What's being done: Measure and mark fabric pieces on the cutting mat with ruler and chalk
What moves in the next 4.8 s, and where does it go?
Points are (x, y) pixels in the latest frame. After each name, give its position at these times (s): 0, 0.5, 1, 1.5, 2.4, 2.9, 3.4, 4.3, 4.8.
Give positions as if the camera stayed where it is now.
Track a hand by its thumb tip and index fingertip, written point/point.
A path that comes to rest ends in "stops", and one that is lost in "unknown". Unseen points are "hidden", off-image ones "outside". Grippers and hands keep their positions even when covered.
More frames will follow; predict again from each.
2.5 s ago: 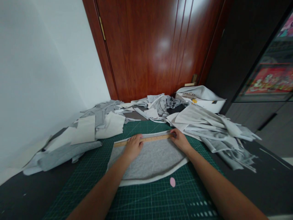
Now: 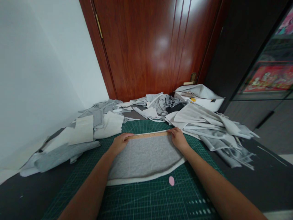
pink tailor's chalk: (172, 181) (172, 181) (172, 181) (172, 181) hidden hidden (146, 135) (137, 135) (132, 135)
left hand: (127, 141)/(134, 135) (127, 141)/(134, 136) (127, 141)/(134, 136) (128, 140)/(135, 139) (138, 143)/(142, 138) (134, 145)/(141, 139) (135, 145)/(141, 138) (134, 147)/(137, 140) (134, 148)/(137, 141)
right hand: (173, 134)/(167, 131) (172, 133)/(167, 131) (171, 133)/(167, 132) (171, 133)/(167, 132) (174, 182)/(170, 184) (175, 183)/(170, 184) (144, 135)/(144, 135) (136, 135)/(135, 136) (131, 135)/(129, 136)

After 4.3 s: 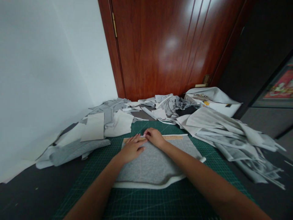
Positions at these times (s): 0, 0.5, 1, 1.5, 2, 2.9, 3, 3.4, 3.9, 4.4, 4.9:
pink tailor's chalk: (145, 136) (140, 135) (139, 136) (151, 135) (158, 135) (157, 134) (157, 135) (158, 135) (160, 135) (159, 134) (167, 134)
left hand: (143, 148)/(147, 140) (143, 149)/(146, 141) (143, 148)/(146, 141) (143, 147)/(146, 140) (145, 146)/(148, 140) (162, 147)/(160, 139) stops
right hand: (146, 136)/(144, 136) (140, 135)/(138, 135) (140, 136)/(138, 137) (153, 135)/(150, 137) (160, 134)/(158, 136) (160, 134)/(158, 135) (160, 134)/(158, 133) (161, 133)/(158, 130) (168, 137)/(162, 136) (160, 135)/(160, 135) (167, 135)/(168, 135)

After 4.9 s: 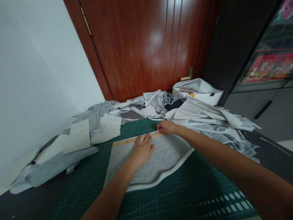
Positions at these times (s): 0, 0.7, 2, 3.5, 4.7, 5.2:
wooden ruler: (143, 138) (143, 138) (143, 138) (141, 130) (145, 148) (146, 160)
grey rectangular fabric with curled white edges: (148, 159) (148, 159) (148, 159) (145, 144) stops
left hand: (154, 145)/(152, 136) (154, 145)/(152, 136) (153, 146)/(152, 137) (151, 136)/(151, 130) (158, 163)/(158, 148) (154, 170)/(163, 158)
right hand: (158, 132)/(159, 132) (175, 124)/(175, 125) (158, 136)/(157, 134) (152, 128)/(153, 130) (158, 127)/(153, 128) (158, 127)/(153, 128)

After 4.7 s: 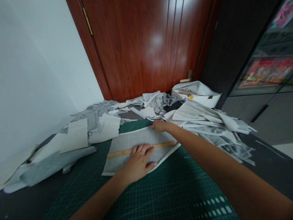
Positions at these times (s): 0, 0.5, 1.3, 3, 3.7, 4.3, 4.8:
wooden ruler: (142, 149) (144, 161) (144, 167) stops
left hand: (155, 164)/(156, 149) (152, 171)/(161, 159) (147, 179)/(162, 164) (158, 178)/(165, 164) (163, 182)/(163, 167) stops
right hand: (156, 128)/(151, 129) (156, 128)/(152, 129) (156, 129)/(151, 129) (156, 130)/(152, 129) (160, 128)/(152, 127) (182, 132)/(179, 131) (181, 131)/(180, 131)

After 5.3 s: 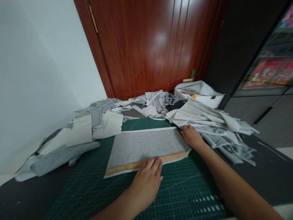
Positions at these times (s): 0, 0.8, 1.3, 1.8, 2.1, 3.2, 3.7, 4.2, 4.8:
left hand: (163, 177)/(163, 163) (159, 162)/(160, 161) (159, 160)/(161, 161) (158, 160)/(161, 159) (158, 161)/(161, 159) (160, 160)/(161, 159) stops
right hand: (183, 131)/(181, 129) (189, 153)/(184, 153) (190, 153)/(184, 153) (190, 154)/(187, 155) (190, 159)/(186, 159) (187, 166)/(180, 158) (185, 166)/(178, 159) (183, 166)/(176, 159) (179, 168)/(172, 159)

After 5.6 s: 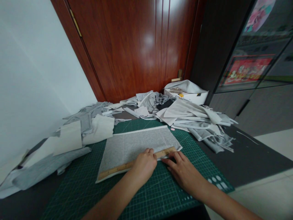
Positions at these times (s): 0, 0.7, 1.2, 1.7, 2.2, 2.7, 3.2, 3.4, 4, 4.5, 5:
left hand: (152, 159)/(154, 158) (155, 169)/(158, 158) (151, 159)/(155, 155) (142, 155)/(149, 154) (124, 162)/(126, 163) (121, 164)/(129, 154) (156, 148)/(162, 144) (160, 144)/(163, 137) (156, 140)/(159, 133) (145, 169)/(150, 161) (156, 179)/(153, 164)
right hand: (170, 167)/(162, 160) (170, 154)/(163, 152) (168, 157)/(161, 154) (168, 158)/(161, 155) (166, 159)/(162, 155) (166, 159)/(162, 156) (166, 159)/(162, 157) (166, 158)/(162, 155) (167, 157)/(162, 154) (167, 158)/(163, 154) (172, 132)/(170, 130)

